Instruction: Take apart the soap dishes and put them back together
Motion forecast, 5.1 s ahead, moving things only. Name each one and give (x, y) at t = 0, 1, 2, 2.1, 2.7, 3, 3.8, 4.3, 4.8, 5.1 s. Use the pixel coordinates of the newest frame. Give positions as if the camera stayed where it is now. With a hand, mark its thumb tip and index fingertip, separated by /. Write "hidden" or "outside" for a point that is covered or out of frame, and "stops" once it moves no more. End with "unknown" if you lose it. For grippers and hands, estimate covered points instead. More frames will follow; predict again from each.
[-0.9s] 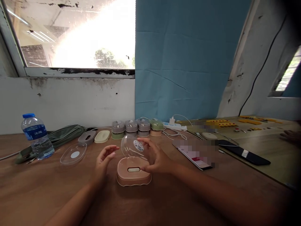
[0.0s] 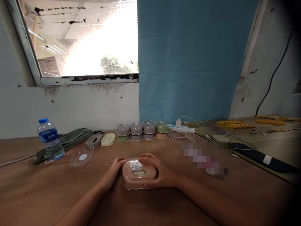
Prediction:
pink soap dish: (138, 178) (137, 173) (134, 177) (133, 174) (146, 153) (144, 158) (144, 162) (111, 143) (113, 138) (114, 138)
clear lid with round sticker: (139, 169) (137, 168) (134, 169) (133, 165) (145, 145) (143, 149) (142, 152) (110, 138) (112, 133) (113, 133)
cream soap dish tray: (108, 139) (108, 139) (108, 139) (108, 139) (118, 153) (138, 175) (141, 180) (139, 174) stops
left hand: (124, 160)/(125, 159) (129, 168)/(126, 156) (118, 152)/(123, 150) (115, 149)/(116, 144) (116, 162)/(117, 161) (125, 183)/(128, 181) (137, 167)/(145, 154) (105, 148)/(110, 138) (108, 145)/(111, 137) (110, 144)/(112, 139)
right hand: (147, 189)/(139, 160) (150, 192)/(141, 155) (151, 176)/(142, 169) (151, 174)/(142, 166) (154, 160)/(152, 147) (155, 163)/(146, 152) (148, 166)/(150, 149) (149, 184)/(142, 167) (149, 182)/(145, 174) (148, 184)/(146, 178)

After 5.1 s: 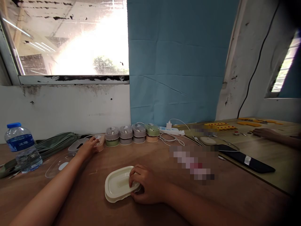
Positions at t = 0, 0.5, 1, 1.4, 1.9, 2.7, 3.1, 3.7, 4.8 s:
cream soap dish tray: (122, 184) (121, 183) (120, 183) (119, 184) (121, 194) (119, 196) (118, 196) (116, 201) hidden
gray slotted soap dish body: (77, 145) (77, 145) (84, 140) (93, 134) (119, 179) (119, 180) (119, 180) (117, 185) (112, 187)
clear lid with round sticker: (58, 166) (58, 166) (58, 166) (58, 166) (58, 166) (62, 164) (70, 150) (111, 166) (115, 172)
right hand: (134, 195)/(131, 188) (134, 194)/(131, 187) (137, 193)/(133, 188) (136, 194)/(129, 183) (136, 195)/(126, 169) (136, 197)/(125, 172) (136, 196)/(124, 179) (131, 197)/(130, 172) (123, 212)/(126, 160)

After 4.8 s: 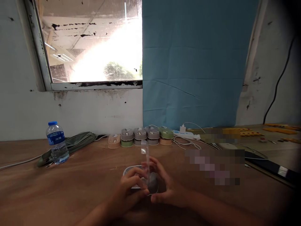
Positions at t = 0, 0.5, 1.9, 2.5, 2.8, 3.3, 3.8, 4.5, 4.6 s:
cream soap dish tray: hidden (142, 194) (139, 169) (143, 168) (145, 168) (146, 172) (141, 174) (140, 162) (140, 162)
gray slotted soap dish body: (138, 179) (140, 181) (138, 170) (138, 170) (141, 180) (143, 182) (141, 171) stops
clear lid with round sticker: (145, 163) (146, 168) (141, 176) (141, 180) (145, 191) (145, 193) (144, 181) stops
left hand: (146, 190)/(145, 193) (130, 203)/(130, 159) (137, 180)/(129, 160) (132, 189)/(128, 164) (134, 201)/(133, 175) (134, 207)/(134, 174) (132, 195)/(130, 162) (132, 198)/(130, 165) (131, 199)/(130, 166)
right hand: (151, 200)/(147, 157) (156, 182)/(152, 151) (153, 182)/(147, 162) (151, 186)/(152, 173) (153, 186)/(151, 157) (155, 195)/(152, 172) (154, 194)/(149, 165) (153, 193)/(150, 162) (154, 193)/(150, 162)

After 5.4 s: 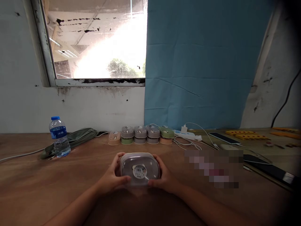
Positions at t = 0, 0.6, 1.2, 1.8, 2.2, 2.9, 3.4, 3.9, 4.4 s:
gray slotted soap dish body: (139, 167) (138, 176) (140, 176) (134, 167) (108, 134) (116, 133) stops
clear lid with round sticker: (140, 170) (138, 166) (139, 166) (133, 158) (107, 130) (116, 130) stops
left hand: (130, 179)/(127, 156) (129, 164)/(134, 163) (127, 192)/(132, 161) (125, 176)/(125, 154) (112, 136)/(104, 131) (120, 137)/(112, 128) (120, 136)/(112, 129) (124, 164)/(124, 160) (128, 175)/(128, 175)
right hand: (149, 183)/(148, 156) (146, 163)/(144, 161) (149, 160)/(144, 161) (153, 155)/(148, 159) (149, 167)/(150, 166) (149, 168)/(150, 167) (149, 168)/(150, 167) (148, 165)/(150, 166) (146, 162)/(148, 163)

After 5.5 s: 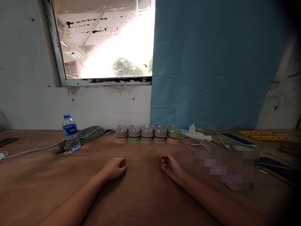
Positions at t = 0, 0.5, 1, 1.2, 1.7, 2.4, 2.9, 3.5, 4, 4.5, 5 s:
gray slotted soap dish body: (121, 132) (121, 132) (121, 132) (121, 132) (121, 132) (121, 132) (135, 147) (145, 166) (149, 169) (148, 171) (146, 170)
clear lid with round sticker: (121, 128) (121, 128) (121, 128) (121, 128) (121, 128) (121, 128) (134, 141) (144, 158) (148, 161) (148, 164) (142, 160)
left hand: (126, 166)/(125, 168) (126, 167)/(125, 168) (126, 166)/(125, 168) (126, 166)/(125, 168) (125, 141)/(119, 133) (124, 135)/(117, 129) (132, 156)/(125, 144) (145, 179)/(137, 155) (144, 178)/(143, 162) (134, 172)/(144, 162) (130, 161)/(133, 153)
right hand: (162, 156)/(163, 157) (163, 156)/(164, 157) (163, 156)/(164, 157) (163, 156)/(164, 157) (162, 156)/(162, 157) (161, 157)/(160, 158) (160, 156)/(160, 157) (155, 162)/(158, 157) (155, 165)/(151, 156) (153, 180)/(149, 154) (152, 185)/(149, 156)

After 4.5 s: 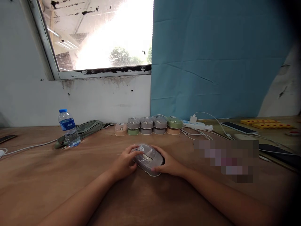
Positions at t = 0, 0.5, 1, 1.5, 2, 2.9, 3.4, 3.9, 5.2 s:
cream soap dish tray: (147, 158) (145, 159) (145, 165) (144, 166) (144, 166) (144, 165) (144, 168) (140, 173) (140, 168)
gray slotted soap dish body: (149, 162) (146, 161) (146, 161) (145, 162) (144, 162) (145, 161) (145, 163) (141, 160) (110, 129)
clear lid with round sticker: (148, 156) (141, 152) (120, 144) (96, 146) (96, 144) (96, 145) (96, 145) (96, 145) hidden
left hand: (134, 163)/(145, 154) (130, 153)/(133, 145) (115, 139)/(111, 137) (97, 142)/(90, 138) (102, 146)/(93, 138) (123, 152)/(124, 142) (135, 176)/(139, 166) (132, 166)/(135, 158) (112, 134)/(109, 132)
right hand: (153, 170)/(149, 146) (153, 175)/(149, 147) (154, 177)/(149, 156) (154, 179)/(148, 160) (154, 181)/(148, 160) (155, 178)/(149, 158) (155, 180)/(148, 156) (156, 186)/(147, 150) (154, 186)/(146, 152)

